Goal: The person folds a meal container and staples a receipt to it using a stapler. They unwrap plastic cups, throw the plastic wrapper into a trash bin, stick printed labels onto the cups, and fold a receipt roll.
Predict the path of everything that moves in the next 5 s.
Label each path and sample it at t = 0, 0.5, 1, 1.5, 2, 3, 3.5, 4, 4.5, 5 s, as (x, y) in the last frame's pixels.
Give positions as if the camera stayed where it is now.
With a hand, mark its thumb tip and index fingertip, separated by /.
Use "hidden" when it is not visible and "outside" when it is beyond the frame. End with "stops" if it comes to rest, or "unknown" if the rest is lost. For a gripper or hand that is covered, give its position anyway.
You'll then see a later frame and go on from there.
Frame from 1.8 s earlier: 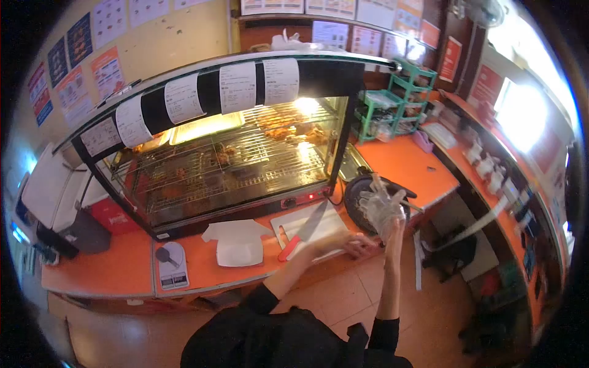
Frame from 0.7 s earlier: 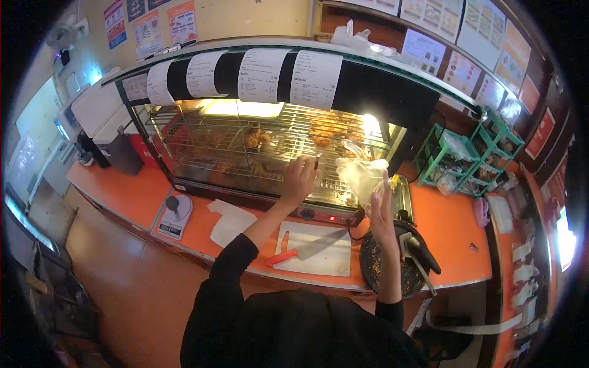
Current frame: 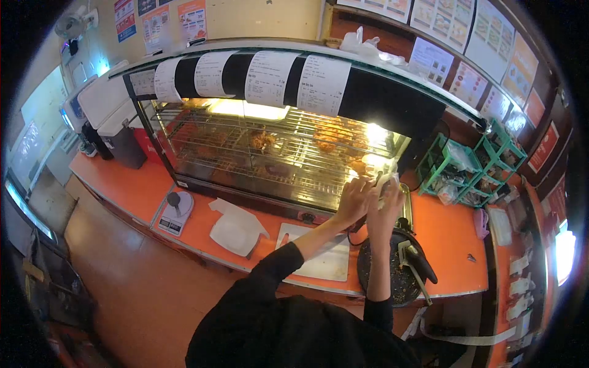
white paper meal box: (237, 228) (237, 231) (239, 240) (383, 289) (446, 268) (445, 226) (454, 221) (461, 218) stops
small dark sauce packet: hidden hidden hidden hidden hidden hidden (480, 201) (468, 211) (472, 218) (475, 232)
left hand: (369, 196)/(370, 184) (216, 228)/(205, 222) (218, 227)/(218, 229) (361, 282)/(361, 281) (439, 253)/(433, 251) (446, 220)/(437, 220) (458, 233)/(455, 231) (472, 227)/(470, 223) (472, 220)/(470, 220) (474, 230)/(472, 230)
right hand: (376, 190)/(391, 181) (262, 252)/(266, 255) (264, 243)/(271, 233) (424, 298)/(425, 295) (478, 268)/(469, 266) (467, 201)/(468, 202) (479, 203)/(480, 199) (471, 207)/(473, 201) (474, 220)/(473, 217) (499, 178)/(500, 172)

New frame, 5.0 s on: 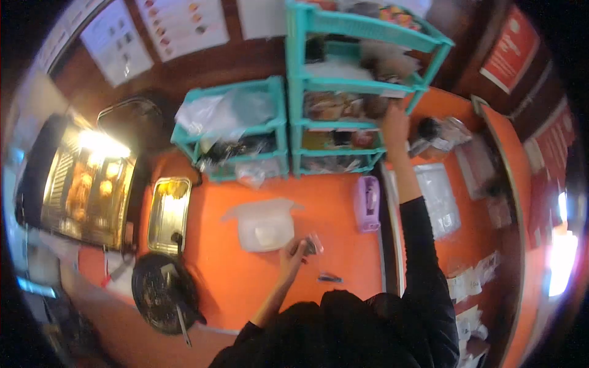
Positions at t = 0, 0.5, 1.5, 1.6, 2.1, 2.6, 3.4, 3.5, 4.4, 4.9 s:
white paper meal box: (264, 225) (264, 225) (266, 227) (267, 224) (266, 232) (272, 236) (268, 228) (269, 229) (262, 225) (261, 224)
small dark sauce packet: (311, 246) (265, 219) hidden hidden hidden hidden hidden hidden hidden hidden
small brown sauce packet: (375, 107) (319, 194) (263, 225) (264, 225) (265, 228) (267, 230) hidden hidden hidden hidden
orange sauce sachet: hidden hidden hidden hidden hidden hidden (271, 227) (269, 230) (260, 221) (260, 221)
left hand: (306, 243)/(307, 239) (263, 225)/(263, 218) (268, 239)/(265, 227) (274, 246)/(263, 228) (278, 258)/(261, 235) (276, 256)/(255, 236) (271, 258)/(260, 234) (270, 257)/(257, 235) (262, 259)/(239, 243) (38, 253)/(36, 250)
right hand: (388, 114)/(389, 99) (328, 180)/(330, 175) (269, 224)/(270, 221) (266, 228)/(266, 222) (272, 223)/(276, 216) (310, 130)/(318, 120) (272, 227)/(266, 223) (269, 229)/(265, 226) (306, 267)/(310, 262) (254, 305)/(259, 304)

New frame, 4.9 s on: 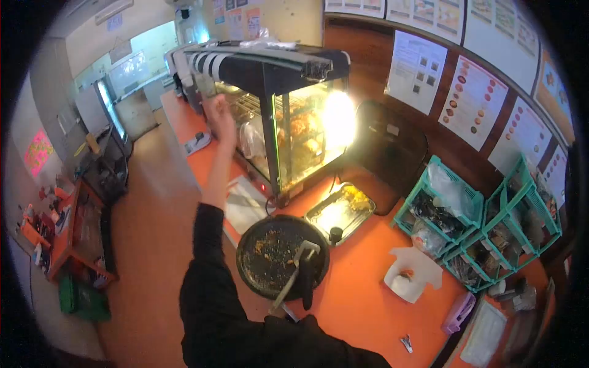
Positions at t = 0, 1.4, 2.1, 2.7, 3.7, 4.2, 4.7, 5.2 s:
printed paper receipt: (206, 83) (382, 321) (381, 321) (432, 291) (430, 289) (428, 289) (428, 289) (436, 286)
small metal stapler: (406, 343) (406, 343) (408, 341) (451, 287) (438, 280) stops
left hand: (226, 105)/(225, 101) (361, 337)/(385, 313) (370, 331)/(387, 313) (423, 292)/(438, 285) (425, 285)/(437, 279) (425, 285)/(432, 282) (425, 287)/(434, 281) (436, 286)/(444, 271)
right hand: (348, 325)/(349, 327) (376, 337)/(390, 333) (401, 346)/(415, 339) (448, 292)/(453, 285) (436, 287)/(440, 279) (436, 284)/(441, 279) (437, 290)/(442, 278) (434, 286)/(439, 274)

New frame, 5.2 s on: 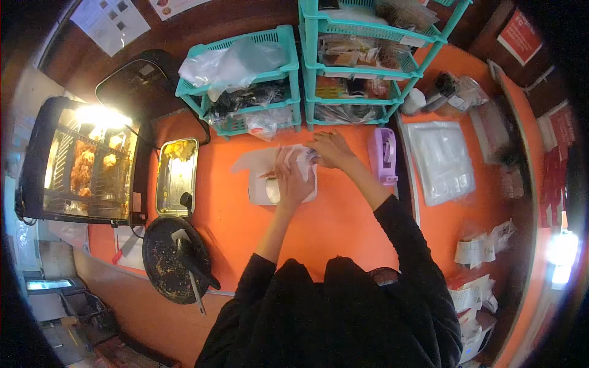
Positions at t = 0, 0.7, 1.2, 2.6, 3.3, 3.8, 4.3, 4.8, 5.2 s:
printed paper receipt: (306, 171) (305, 184) (304, 183) (307, 182) stops
small metal stapler: (314, 157) (311, 158) (309, 153) (354, 209) (354, 209) (344, 204) (342, 201) (316, 153) (308, 156)
left hand: (308, 169)/(300, 149) (307, 162)/(307, 139) (305, 157)/(302, 148) (302, 160)/(306, 152) (299, 154)/(303, 147) (297, 153)/(305, 150) (300, 155)/(307, 149) (298, 152)/(300, 148) (302, 151)/(300, 144)
right hand: (312, 165)/(308, 147) (312, 165)/(310, 147) (319, 156)/(309, 150) (323, 182)/(326, 173) (313, 171)/(317, 167) (343, 209)/(347, 198) (347, 191)/(336, 191) (317, 158)/(319, 136) (310, 164)/(311, 149)

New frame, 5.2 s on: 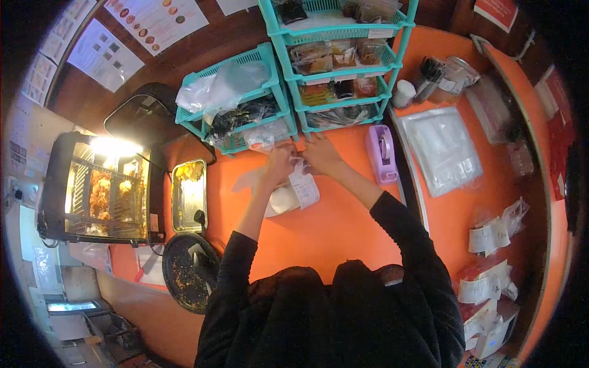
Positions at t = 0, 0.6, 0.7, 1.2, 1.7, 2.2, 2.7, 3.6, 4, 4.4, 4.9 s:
white paper meal box: (276, 190) (276, 191) (277, 191) (276, 191) (275, 186) (259, 167) (253, 166) stops
printed paper receipt: (304, 184) (303, 187) (304, 188) (305, 187) (291, 199) stops
small metal stapler: (303, 163) (303, 164) (304, 163) (303, 163) (347, 192) (362, 191) (397, 259) (385, 339) (381, 298) (366, 268) (368, 270)
left hand: (297, 159)/(295, 152) (304, 172)/(302, 141) (304, 170)/(302, 143) (303, 175)/(303, 142) (289, 215)/(284, 206) (267, 192)/(266, 189) (324, 201)/(309, 186) (386, 261)/(382, 244) (355, 300)/(358, 298) (341, 325)/(339, 321) outside
right hand: (306, 171)/(306, 156) (304, 167)/(303, 157) (303, 165)/(301, 157) (307, 170)/(308, 159) (342, 198)/(347, 188) (361, 196)/(367, 188) (397, 264)/(401, 255) (384, 343)/(388, 337) (376, 308)/(386, 301) (375, 286)/(386, 280) unknown

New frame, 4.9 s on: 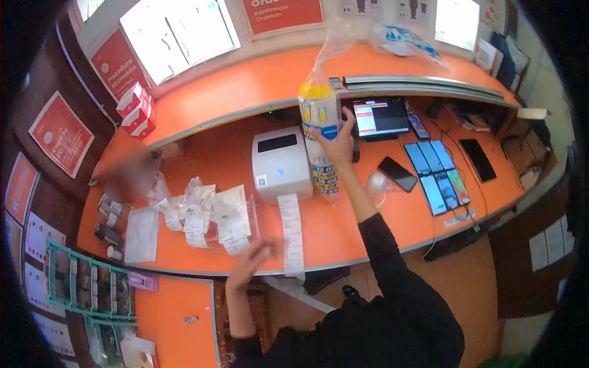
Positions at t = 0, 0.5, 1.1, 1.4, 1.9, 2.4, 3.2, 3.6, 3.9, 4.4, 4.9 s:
stack of clear plastic cups: (321, 140) (333, 171) (332, 179) (330, 193) (319, 193) (311, 186) (304, 184) (307, 190) (312, 192) (324, 237) (310, 213)
printed plastic cup wrapper: (318, 97) (339, 130) (336, 133) (326, 134) (343, 146) (323, 135) (351, 188) (353, 203) (353, 221) (369, 246) (357, 248)
left hand: (270, 252)/(277, 244) (324, 122)/(320, 116) (316, 140)/(320, 151) (324, 154)/(323, 153) (288, 140)/(300, 167) (270, 153)/(291, 163) (326, 197)/(299, 181) (332, 211)/(305, 197) (348, 206)/(320, 183) (340, 255)/(314, 223) (269, 214)/(243, 214)
right hand: (313, 131)/(346, 112) (336, 146)/(334, 123) (341, 139)/(334, 146) (339, 153)/(340, 157) (348, 169)/(364, 169) (343, 140)/(363, 143) (331, 192)/(337, 178) (333, 210)/(336, 191) (340, 225)/(339, 203) (335, 236)/(330, 209) (384, 206)/(371, 171)

